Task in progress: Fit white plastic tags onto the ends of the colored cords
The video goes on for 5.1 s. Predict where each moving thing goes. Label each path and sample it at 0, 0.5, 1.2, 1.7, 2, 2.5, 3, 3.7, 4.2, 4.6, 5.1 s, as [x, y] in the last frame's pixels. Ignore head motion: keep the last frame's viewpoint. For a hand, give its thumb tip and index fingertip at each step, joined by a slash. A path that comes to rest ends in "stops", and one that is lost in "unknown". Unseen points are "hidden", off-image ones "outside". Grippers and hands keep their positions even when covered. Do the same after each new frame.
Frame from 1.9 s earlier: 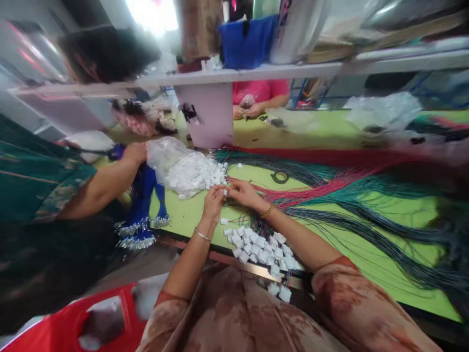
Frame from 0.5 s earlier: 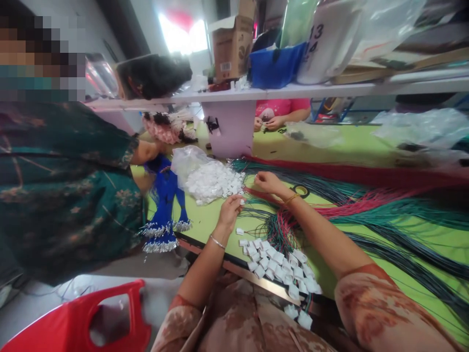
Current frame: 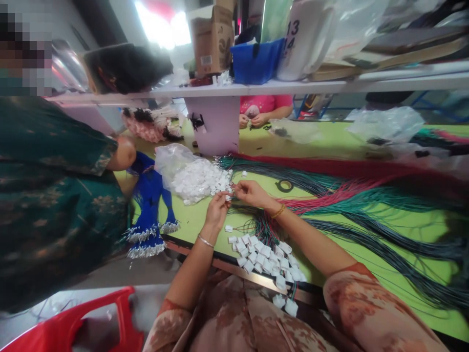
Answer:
white plastic tag: [228, 198] [231, 200] [283, 239] hidden hidden hidden hidden hidden hidden hidden hidden
white plastic tag: hidden hidden hidden hidden [215, 194] [228, 192] [231, 197] [227, 195] [231, 199] stops
left hand: [227, 196]/[227, 194] [233, 197]/[231, 198] [288, 253]/[294, 252] [214, 196]/[216, 195] [220, 195]/[217, 195] [227, 189]/[227, 189] [232, 192]/[230, 193] [227, 192]/[227, 190] [231, 193]/[229, 196] stops
right hand: [238, 195]/[238, 195] [237, 202]/[238, 204] [239, 198]/[241, 201] [239, 205]/[238, 207] [240, 201]/[239, 202] [237, 195]/[239, 198] [239, 199]/[241, 202] [239, 199]/[240, 201] [235, 200]/[238, 204] stops

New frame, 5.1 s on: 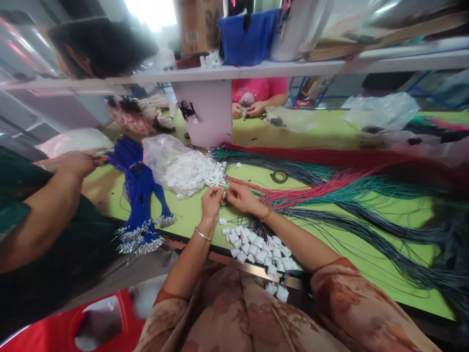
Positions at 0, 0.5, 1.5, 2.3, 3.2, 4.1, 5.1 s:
right hand: [228, 196]/[231, 200] [235, 185]/[239, 188] [230, 195]/[232, 196] [236, 179]/[238, 180] [230, 172]/[230, 173] [229, 192]/[237, 195] [276, 179]/[279, 177]

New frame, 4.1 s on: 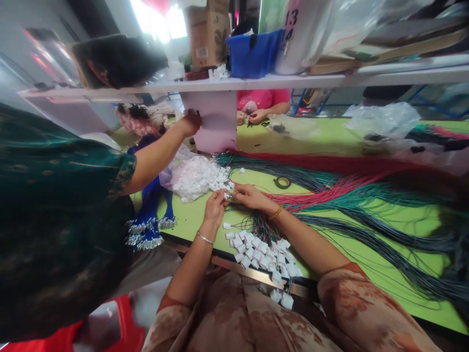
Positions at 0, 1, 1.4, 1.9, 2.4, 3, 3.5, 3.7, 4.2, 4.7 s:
black tape roll: [283, 182] [281, 182] [244, 193] [237, 198] [240, 193] [237, 192] [240, 214] [246, 214] hidden hidden
white plastic tag: [226, 197] [227, 197] [220, 197] [224, 196] [228, 197] [223, 200] [228, 204] [230, 205] [255, 222] [287, 243]
left hand: [226, 191]/[226, 191] [233, 196]/[225, 198] [231, 196]/[230, 192] [234, 196]/[233, 194] [235, 197]/[236, 197] [230, 198]/[230, 195] [237, 204]/[232, 208] [242, 202]/[237, 206] unknown
right hand: [234, 196]/[241, 199] [280, 184]/[283, 182] [248, 199]/[252, 203] [237, 205]/[241, 209] [239, 188]/[244, 193] [238, 189]/[242, 185] [235, 208]/[238, 217] [240, 205]/[243, 209] [239, 248]/[241, 253] [277, 174]/[282, 172]

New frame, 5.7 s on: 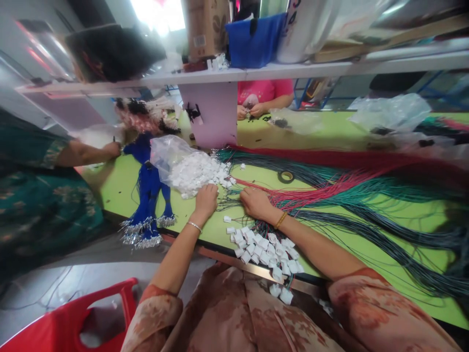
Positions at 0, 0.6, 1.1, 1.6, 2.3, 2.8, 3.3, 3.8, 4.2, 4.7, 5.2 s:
white plastic tag: hidden [212, 183] [222, 188] [224, 190] [228, 192] [225, 195] [226, 196] [226, 194] stops
left hand: [216, 193]/[218, 194] [211, 181]/[209, 179] [222, 186]/[221, 186] [223, 188]/[223, 189] [230, 190]/[230, 188] [225, 193]/[226, 191] [228, 194]/[228, 192] [225, 191]/[224, 191] [226, 191]/[225, 191] [225, 190]/[224, 190] [229, 191]/[227, 192]
right hand: [244, 200]/[244, 200] [236, 195]/[238, 197] [231, 190]/[233, 189] [233, 194]/[237, 199] [232, 193]/[237, 199] [244, 188]/[245, 190] [248, 184]/[249, 185] [229, 187]/[230, 188] [236, 193]/[239, 197] [236, 192]/[241, 196] [233, 196]/[238, 200]

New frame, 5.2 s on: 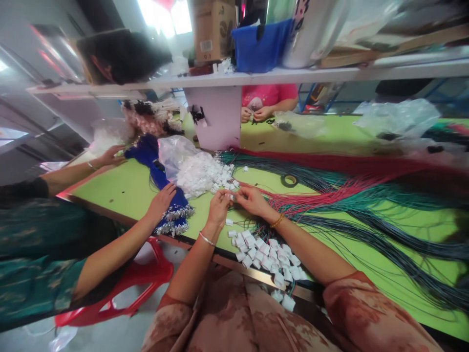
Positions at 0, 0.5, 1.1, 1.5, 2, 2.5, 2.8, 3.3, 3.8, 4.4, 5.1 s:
white plastic tag: [232, 197] [231, 196] [233, 198] [233, 198] [234, 199] [231, 195] [233, 195] [236, 198] [290, 250] hidden hidden
white plastic tag: hidden hidden hidden hidden hidden hidden hidden hidden hidden [210, 201] [226, 191]
left hand: [232, 194]/[230, 194] [233, 193]/[231, 193] [234, 194]/[232, 195] [235, 195]/[234, 196] [236, 195]/[234, 196] [231, 193]/[230, 191] [233, 192]/[233, 192] [236, 194]/[237, 193] [296, 262]/[301, 253] [215, 204]/[211, 202] [225, 189]/[225, 187]
right hand: [235, 198]/[240, 203] [246, 183]/[247, 184] [252, 178]/[252, 179] [244, 181]/[246, 184] [234, 174]/[235, 177] [240, 193]/[245, 197] [239, 194]/[246, 199] [240, 198]/[245, 201] [239, 204]/[239, 205] [241, 201]/[240, 202] [236, 195]/[237, 197]

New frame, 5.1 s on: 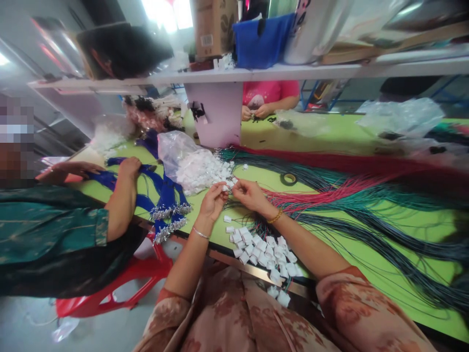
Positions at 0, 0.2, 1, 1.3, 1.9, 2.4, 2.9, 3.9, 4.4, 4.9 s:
right hand: [234, 192]/[236, 194] [235, 192]/[238, 196] [243, 189]/[244, 190] [247, 187]/[247, 188] [238, 182]/[241, 186] [238, 193]/[239, 194] [238, 195]/[239, 196] [249, 174]/[248, 177] [234, 180]/[235, 181] [239, 194]/[239, 194]

